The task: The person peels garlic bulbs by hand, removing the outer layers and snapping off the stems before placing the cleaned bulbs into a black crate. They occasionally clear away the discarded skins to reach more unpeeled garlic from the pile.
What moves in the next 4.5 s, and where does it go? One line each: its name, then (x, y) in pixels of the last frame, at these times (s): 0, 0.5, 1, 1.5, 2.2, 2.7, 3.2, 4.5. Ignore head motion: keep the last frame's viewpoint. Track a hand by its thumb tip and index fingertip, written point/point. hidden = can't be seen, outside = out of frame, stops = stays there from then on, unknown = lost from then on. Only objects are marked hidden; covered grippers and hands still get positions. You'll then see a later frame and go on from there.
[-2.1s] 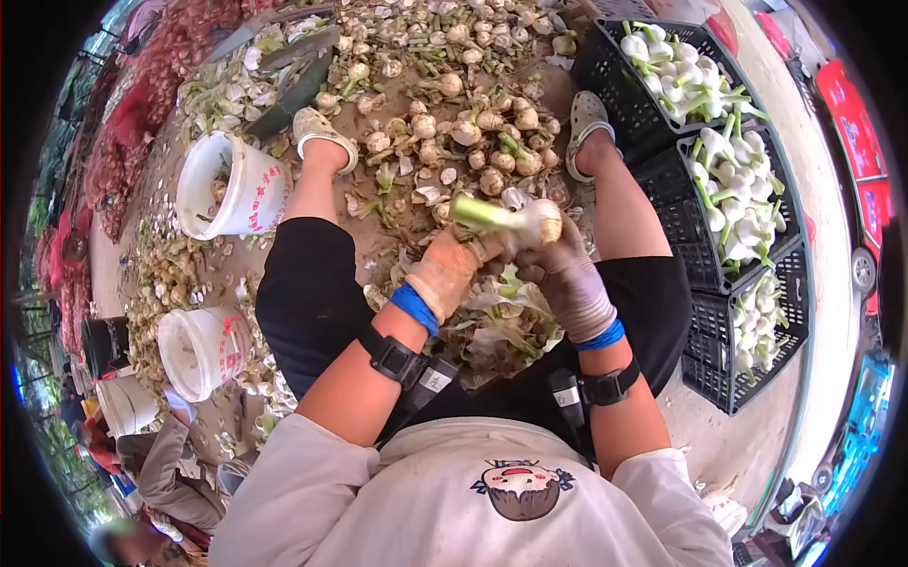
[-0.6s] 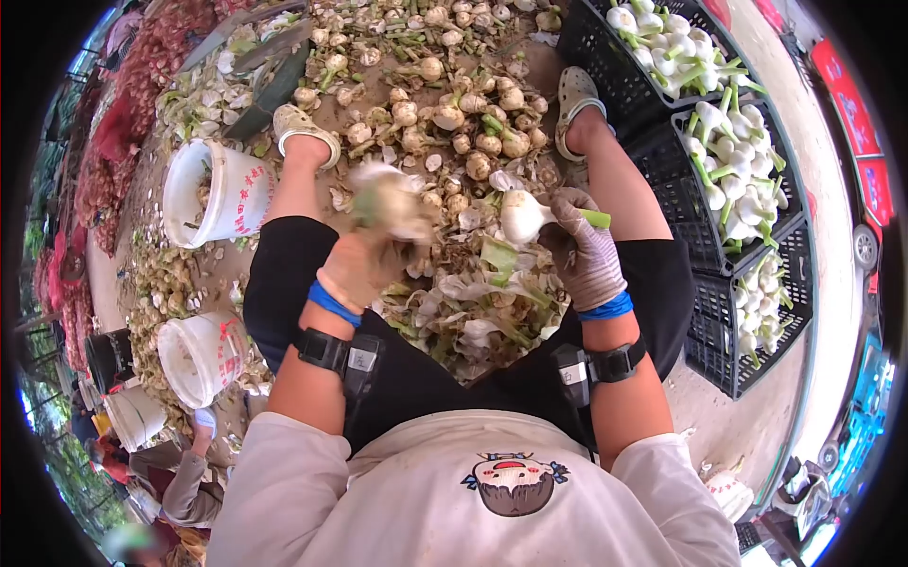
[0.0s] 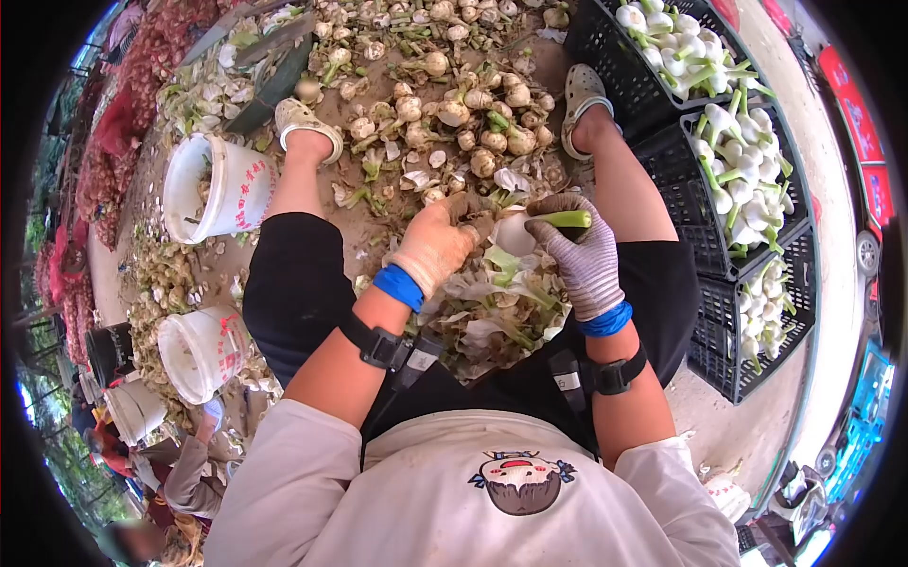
garlic bulb with green stem: (519, 232) (565, 208) hidden hidden hidden hidden hidden hidden
garlic bulb with green stem: hidden (420, 135) (458, 100) (506, 165) (523, 264) (525, 266) (567, 246) (557, 251)
left hand: (496, 233)/(485, 211) (452, 222)/(454, 213) (464, 112)/(439, 100) (502, 186)/(506, 167) (495, 259)/(506, 226) (461, 238)/(474, 203) (458, 260)/(492, 225) (530, 248)/(526, 226)
right hand: (531, 227)/(539, 210) (638, 221)/(636, 197) (776, 157)/(768, 140) (499, 199)/(515, 139) (560, 215)/(552, 200) (539, 242)/(518, 219) (587, 214)/(560, 209) (565, 220)/(555, 215)

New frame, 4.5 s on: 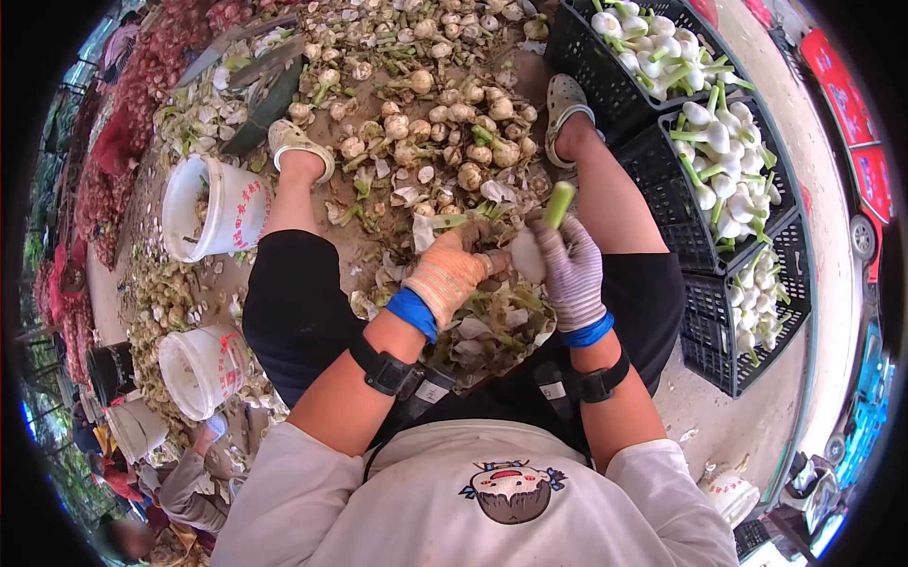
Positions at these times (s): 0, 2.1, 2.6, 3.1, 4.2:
garlic bulb with green stem: hidden (533, 268) (576, 237) (785, 144) (769, 169)
left hand: (511, 252)/(507, 232) (471, 272)/(479, 247) (524, 315)/(540, 291) (508, 297)/(501, 263) (514, 120)/(514, 113)
right hand: (543, 223)/(535, 219) (560, 260)/(553, 225) (604, 222)/(568, 206) (794, 158)/(771, 144) (630, 116)/(630, 99)

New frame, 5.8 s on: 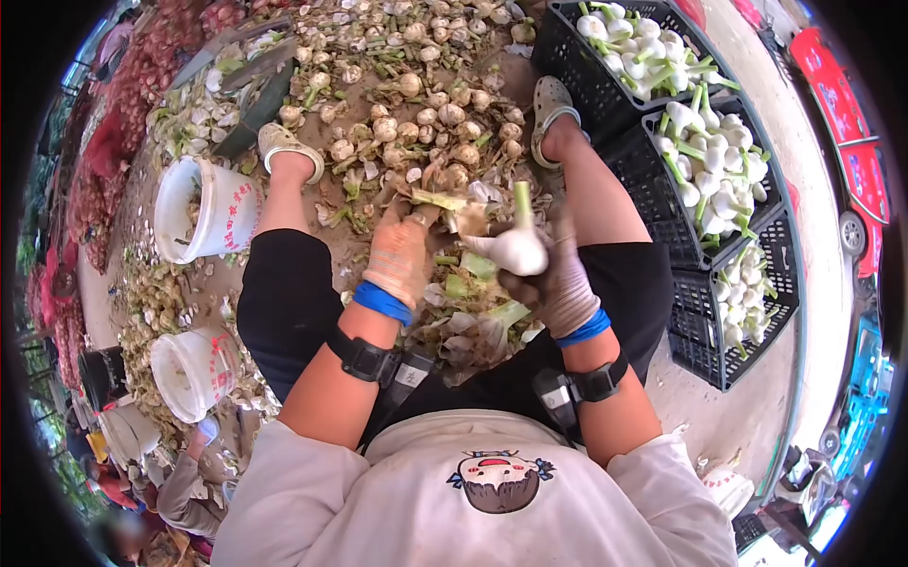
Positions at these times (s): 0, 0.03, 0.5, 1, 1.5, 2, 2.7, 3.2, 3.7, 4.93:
garlic bulb with green stem: (521, 249) (510, 249) (566, 227) hidden hidden hidden hidden hidden hidden hidden
small garlic bulb: hidden hidden hidden (430, 207) (430, 215) (465, 231) (480, 276) (504, 282) (503, 279) (533, 277)
left hand: (429, 211)/(434, 200) (438, 215)/(445, 200) (521, 311)/(530, 292) (520, 324)/(516, 306) (407, 216)/(403, 200) (446, 231)/(448, 225) (481, 288)/(474, 265) (481, 291)/(469, 271) (480, 294)/(474, 273) (469, 341)/(493, 311)
right hand: (558, 209)/(506, 233) (547, 215)/(507, 231) (583, 205)/(565, 201) (557, 148)/(543, 151) (441, 227)/(448, 216) (458, 261)/(466, 208) (490, 299)/(492, 259) (498, 303)/(500, 267) (501, 300)/(505, 260) (532, 252)/(522, 266)

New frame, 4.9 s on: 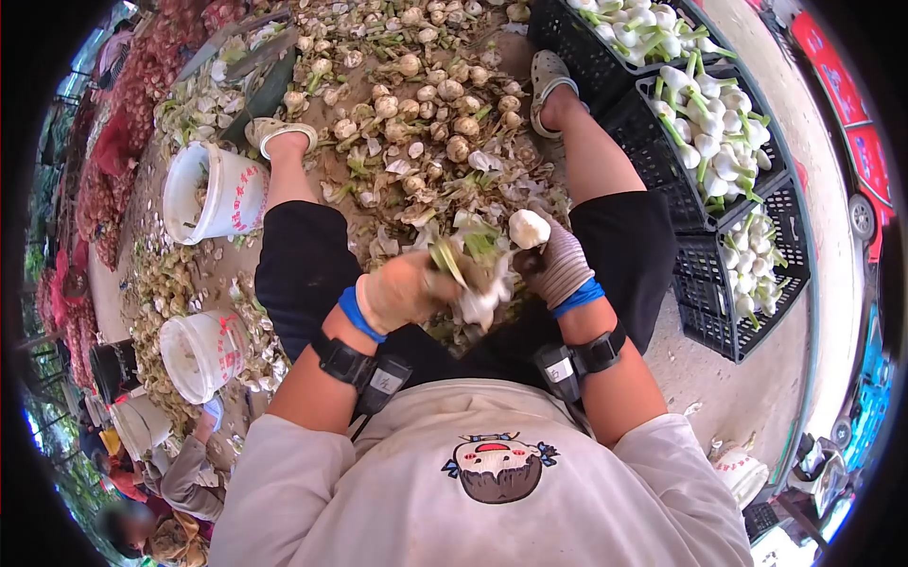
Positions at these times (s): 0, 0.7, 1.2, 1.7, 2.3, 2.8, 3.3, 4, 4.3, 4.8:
garlic bulb with thin stem: (413, 184) (406, 175) (463, 186) (471, 216) (495, 233) (473, 235) (516, 204) (725, 130) hidden hidden
small garlic bulb: hidden hidden hidden hidden hidden hidden hidden hidden (419, 147) (463, 203)
left hand: (462, 286)/(487, 256) (424, 178)/(411, 173) (462, 203)/(463, 190) (449, 226)/(448, 208) (457, 255)/(473, 224) (435, 232)/(446, 211) (435, 283)/(445, 254) (440, 182)/(444, 165) (432, 157)/(431, 154) (460, 192)/(449, 191)
right hand: (529, 206)/(519, 219) (616, 153)/(588, 148) (459, 216)/(469, 165) (482, 214)/(476, 192) (515, 186)/(490, 202) (474, 220)/(470, 212) (530, 186)/(517, 186) (699, 158)/(683, 134) (543, 139)/(537, 140) (466, 222)/(470, 186)

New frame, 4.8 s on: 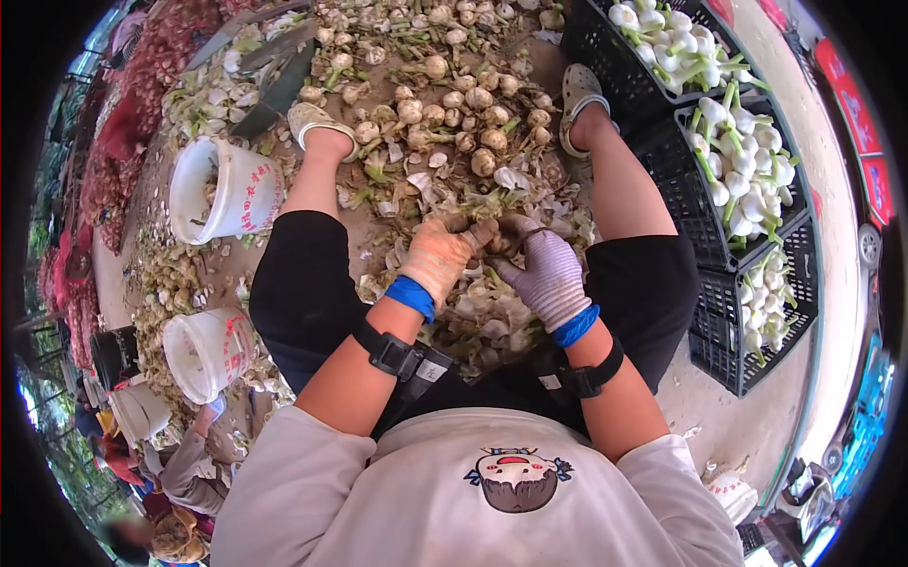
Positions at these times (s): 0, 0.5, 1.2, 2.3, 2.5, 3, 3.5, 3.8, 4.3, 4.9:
small garlic bulb: (497, 238) (523, 251) (532, 246) hidden hidden hidden hidden hidden hidden hidden
garlic bulb with green stem: (484, 162) (484, 162) (484, 162) (503, 232) (500, 245) (517, 233) (520, 239) (515, 270) (535, 256) (531, 263)
left hand: (496, 228)/(481, 221) (487, 257)/(487, 229) (470, 219)/(486, 215) (503, 201)/(500, 210) (500, 231)/(482, 222) (487, 247)/(487, 225) (483, 252)/(490, 240) (496, 289)/(505, 268) (463, 256)/(472, 232) (517, 281)/(519, 246)
right hand: (499, 259)/(505, 220) (550, 237)/(519, 251) (553, 231)/(539, 226) (497, 246)/(517, 191) (492, 266)/(506, 210) (495, 271)/(525, 211) (507, 268)/(531, 211) (537, 233)/(527, 220) (550, 222)/(522, 225) (540, 240)/(539, 245)

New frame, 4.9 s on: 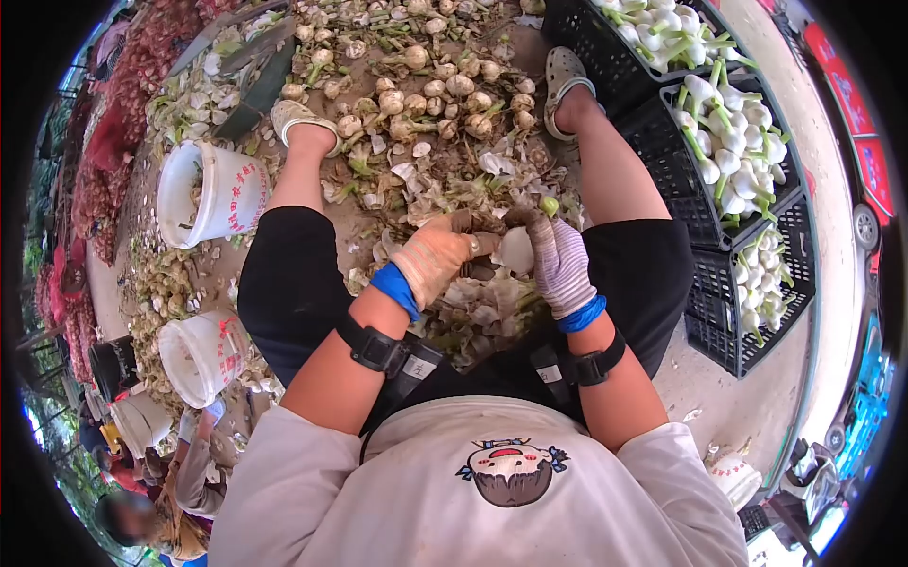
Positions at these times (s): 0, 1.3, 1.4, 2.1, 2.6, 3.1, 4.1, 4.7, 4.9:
garlic bulb with green stem: (518, 248) (528, 254) (525, 253) (536, 221) hidden hidden hidden hidden hidden
garlic bulb with pale stem: (478, 125) (478, 125) (478, 125) (478, 125) (478, 92) (478, 118) (508, 207) (517, 221) (534, 204)
left hand: (501, 265)/(501, 230) (511, 244)/(510, 236) (511, 250)/(507, 236) (535, 256)/(531, 241) (482, 115)/(471, 96) (467, 130)/(453, 115) (486, 226)/(482, 212) (466, 221)/(480, 200) (494, 230)/(483, 198)
right hand: (523, 222)/(524, 229) (528, 217)/(520, 217) (529, 214)/(520, 215) (578, 168)/(541, 174) (608, 53)/(584, 52) (486, 145)/(481, 93) (514, 217)/(512, 213) (541, 186)/(518, 193) (559, 179)/(545, 178)

